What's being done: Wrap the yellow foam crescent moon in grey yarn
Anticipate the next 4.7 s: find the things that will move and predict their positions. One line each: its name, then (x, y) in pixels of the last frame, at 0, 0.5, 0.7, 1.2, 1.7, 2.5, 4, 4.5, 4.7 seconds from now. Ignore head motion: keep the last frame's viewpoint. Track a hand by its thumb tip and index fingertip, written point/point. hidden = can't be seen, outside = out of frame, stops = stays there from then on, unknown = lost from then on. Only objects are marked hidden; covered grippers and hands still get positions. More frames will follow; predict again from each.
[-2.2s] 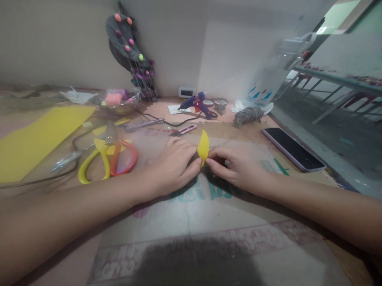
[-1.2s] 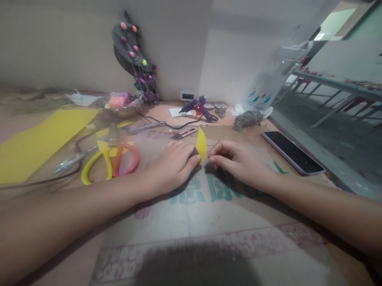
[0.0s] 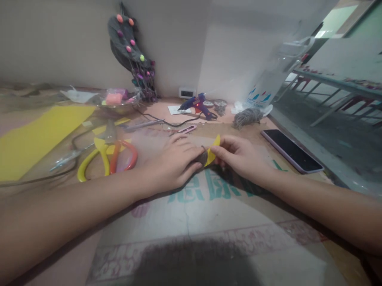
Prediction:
yellow foam crescent moon partly wrapped in grey yarn: (206, 156) (203, 129) (196, 126) (191, 127) (197, 133) (197, 135) stops
left hand: (201, 163)/(205, 156) (197, 143)/(188, 121) (199, 145)/(189, 115) (200, 144)/(189, 106) (202, 154)/(209, 133) (201, 155)/(209, 134) (200, 156)/(207, 138) (200, 157)/(208, 138) (197, 160)/(209, 137)
right hand: (208, 146)/(213, 151) (217, 138)/(220, 140) (215, 142)/(221, 143) (209, 146)/(214, 150) (209, 150)/(204, 142) (215, 143)/(211, 143) (215, 164)/(215, 169) (217, 140)/(218, 139) (213, 152)/(209, 153)

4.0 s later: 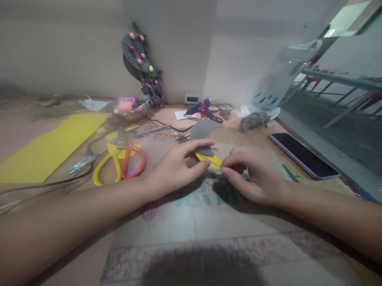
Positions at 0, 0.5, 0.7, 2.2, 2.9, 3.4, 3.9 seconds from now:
yellow foam crescent moon partly wrapped in grey yarn: (202, 143) (204, 142) (203, 143) (199, 140) (199, 152) (200, 158) (200, 160)
small pink thread snips: (183, 138) (183, 138) (183, 138) hidden hidden (233, 140) (219, 169)
left hand: (207, 161)/(213, 143) (207, 162)/(214, 143) (204, 165)/(215, 142) (205, 148)/(195, 116) (211, 152)/(207, 142) (209, 151)/(204, 132) (210, 153)/(205, 135)
right hand: (222, 169)/(223, 174) (223, 145)/(225, 144) (220, 157)/(216, 158) (213, 164)/(218, 167) (192, 137)/(188, 137) (241, 142)/(230, 132) (235, 172)/(221, 165)

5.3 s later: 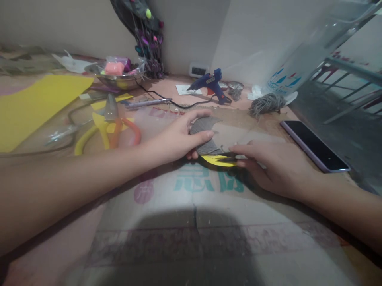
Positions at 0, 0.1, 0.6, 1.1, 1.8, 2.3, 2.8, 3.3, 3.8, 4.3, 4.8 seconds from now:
right hand: (239, 158)/(228, 151) (235, 164)/(228, 152) (229, 165)/(226, 152) (231, 172)/(227, 159) (237, 161)/(235, 149) (234, 161)/(231, 150) (229, 164)/(227, 150) (234, 162)/(232, 150) (227, 164)/(226, 152) (230, 163)/(228, 149) (227, 162)/(224, 149)

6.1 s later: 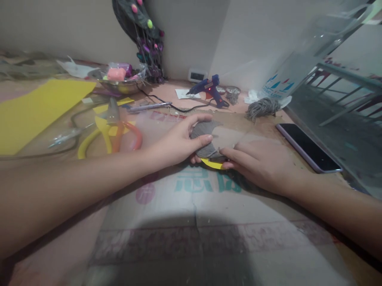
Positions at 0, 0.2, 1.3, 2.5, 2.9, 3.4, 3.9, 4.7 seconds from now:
yellow foam crescent moon partly wrapped in grey yarn: (205, 145) (205, 146) (205, 144) (212, 150) (212, 148) (210, 131) (212, 134) (210, 136)
small pink thread snips: (221, 159) (221, 159) (221, 159) (236, 146) (239, 143) (244, 155) (249, 165) (233, 148)
left hand: (214, 138)/(213, 120) (216, 138)/(214, 120) (214, 137)/(212, 119) (219, 136)/(218, 142) (218, 140)/(214, 149) (203, 112)/(202, 125) (223, 140)/(218, 128) (223, 149)/(221, 132)
right hand: (223, 167)/(223, 154) (224, 166)/(223, 155) (223, 166)/(222, 154) (232, 152)/(230, 141) (231, 147)/(229, 134) (227, 155)/(229, 160) (234, 157)/(234, 164) (236, 151)/(226, 145)

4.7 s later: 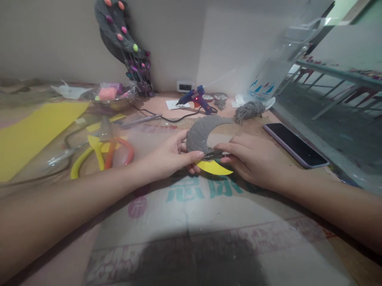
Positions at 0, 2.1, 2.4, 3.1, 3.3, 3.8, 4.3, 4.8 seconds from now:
yellow foam crescent moon partly wrapped in grey yarn: (198, 144) (187, 124) (183, 123) (193, 133) (191, 138) (189, 138) (191, 141) (192, 142)
small pink thread snips: (218, 154) (227, 132) (227, 132) (240, 117) (243, 113) (220, 152) (216, 154) (217, 154)
left hand: (209, 156)/(208, 139) (191, 131)/(193, 133) (188, 128)/(189, 130) (196, 137)/(196, 139) (194, 138)/(196, 138) (192, 138)/(200, 133) (195, 140)/(201, 136) (195, 141)/(201, 138)
right hand: (222, 156)/(214, 150) (228, 175)/(227, 176) unknown

